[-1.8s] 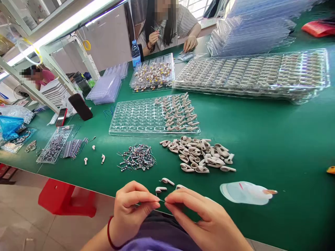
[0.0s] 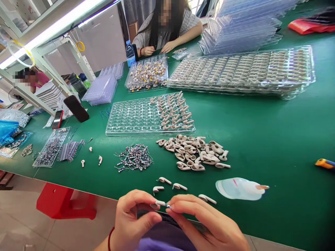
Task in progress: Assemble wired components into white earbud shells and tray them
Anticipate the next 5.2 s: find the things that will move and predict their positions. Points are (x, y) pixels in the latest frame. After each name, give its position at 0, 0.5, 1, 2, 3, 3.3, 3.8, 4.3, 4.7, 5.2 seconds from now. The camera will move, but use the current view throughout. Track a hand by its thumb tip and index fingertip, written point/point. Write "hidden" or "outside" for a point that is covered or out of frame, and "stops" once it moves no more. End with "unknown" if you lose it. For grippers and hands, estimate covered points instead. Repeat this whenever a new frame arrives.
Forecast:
white earbud shell: (159, 203) (162, 209) (165, 211) (167, 213) (146, 188) stops
white earbud shell: hidden hidden hidden hidden hidden hidden (158, 156) (145, 163) (135, 168) (132, 174)
left hand: (160, 216)/(156, 205) (166, 210)/(164, 211) (168, 214)/(161, 215) (168, 212)/(163, 215) (145, 180)/(146, 182) (164, 172)/(162, 161) (169, 161)/(170, 149) (138, 164)/(144, 163) (132, 169)/(142, 163) (135, 175)/(139, 173)
right hand: (175, 212)/(173, 214) (178, 208)/(172, 215) (172, 207)/(168, 210) (171, 210)/(167, 216) (183, 164)/(176, 166) (171, 161)/(165, 163) (171, 155)/(167, 157) (161, 159)/(159, 160) (148, 156)/(148, 151) (141, 151)/(142, 145)

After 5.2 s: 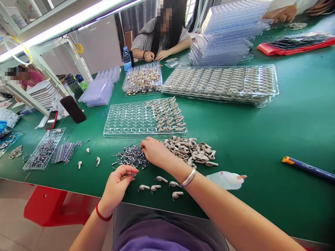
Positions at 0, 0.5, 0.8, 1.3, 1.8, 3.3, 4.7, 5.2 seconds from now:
white earbud shell: (131, 174) (135, 174) (139, 177) (155, 187) (158, 182) (155, 189) (160, 196) (160, 197)
small wired component: hidden hidden (149, 152) (167, 187) (167, 182) (173, 195) (179, 200) (179, 199)
left hand: (135, 175)/(138, 173) (140, 177)/(138, 170) (145, 178)/(141, 175) (162, 192)/(156, 178) (167, 187)/(165, 182) (161, 199)/(153, 188) (165, 200)/(161, 197) (166, 204)/(161, 198)
right hand: (139, 152)/(140, 146) (141, 153)/(142, 147) (148, 154)/(149, 153) (170, 188)/(168, 189) (171, 180)/(169, 184) (184, 199)/(186, 206) (188, 205)/(187, 207) (191, 203)/(188, 207)

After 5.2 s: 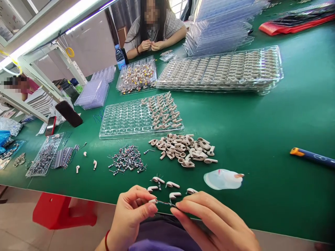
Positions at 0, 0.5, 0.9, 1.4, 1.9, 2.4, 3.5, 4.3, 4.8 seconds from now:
white earbud shell: (152, 202) (159, 206) (162, 208) (165, 211) (166, 211) (169, 212) (164, 217) (163, 208) (166, 215)
small wired component: (170, 204) (168, 205) (169, 206) (171, 210) (171, 210) (171, 211) hidden hidden hidden
left hand: (158, 209)/(154, 202) (163, 212)/(161, 205) (162, 210)/(165, 209) (168, 213)/(168, 216) (167, 210)/(167, 213) (171, 214)/(170, 217) (165, 207)/(171, 222) (163, 200)/(168, 213) (166, 205)/(162, 221)
right hand: (182, 207)/(178, 213) (179, 206)/(174, 210) (175, 204)/(175, 209) (177, 206)/(176, 214) (176, 208)/(177, 215) (173, 207)/(175, 218) (167, 202)/(172, 217) (174, 219)/(169, 225) (178, 223)/(177, 224)

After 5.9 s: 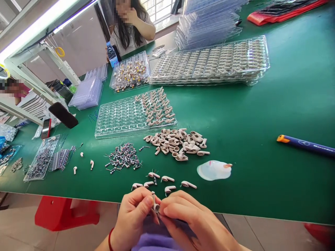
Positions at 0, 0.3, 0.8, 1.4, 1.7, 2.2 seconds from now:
white earbud shell: (155, 205) (156, 207) (157, 208) (155, 206) (156, 208) (163, 214)
left hand: (152, 196)/(159, 210) (153, 197)/(157, 213) (155, 200)/(155, 215) (154, 195)/(156, 210) (153, 198)/(158, 210) (165, 212)/(166, 221)
right hand: (170, 215)/(163, 220) (169, 215)/(162, 223) (170, 215)/(163, 228) (170, 215)/(167, 234) (172, 198)/(163, 196) (168, 204)/(165, 212)

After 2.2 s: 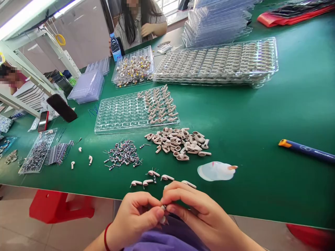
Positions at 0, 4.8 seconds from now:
left hand: (166, 210)/(166, 218) (162, 208)/(166, 209)

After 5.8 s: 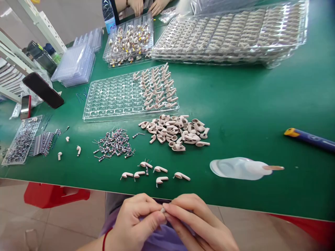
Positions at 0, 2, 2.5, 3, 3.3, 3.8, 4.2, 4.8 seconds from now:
white earbud shell: (163, 210) (126, 99) (131, 79) (126, 76) hidden hidden hidden hidden
blue and yellow utility knife: (311, 139) hidden hidden (312, 163) (293, 168) (307, 149) (279, 155) (265, 149)
left hand: (164, 212)/(168, 232) (130, 97)/(131, 98) (133, 77)/(131, 74) (131, 76)/(129, 76) (133, 84)/(133, 85) (101, 112)/(100, 109) (97, 112)/(97, 111) (94, 113)/(96, 111)

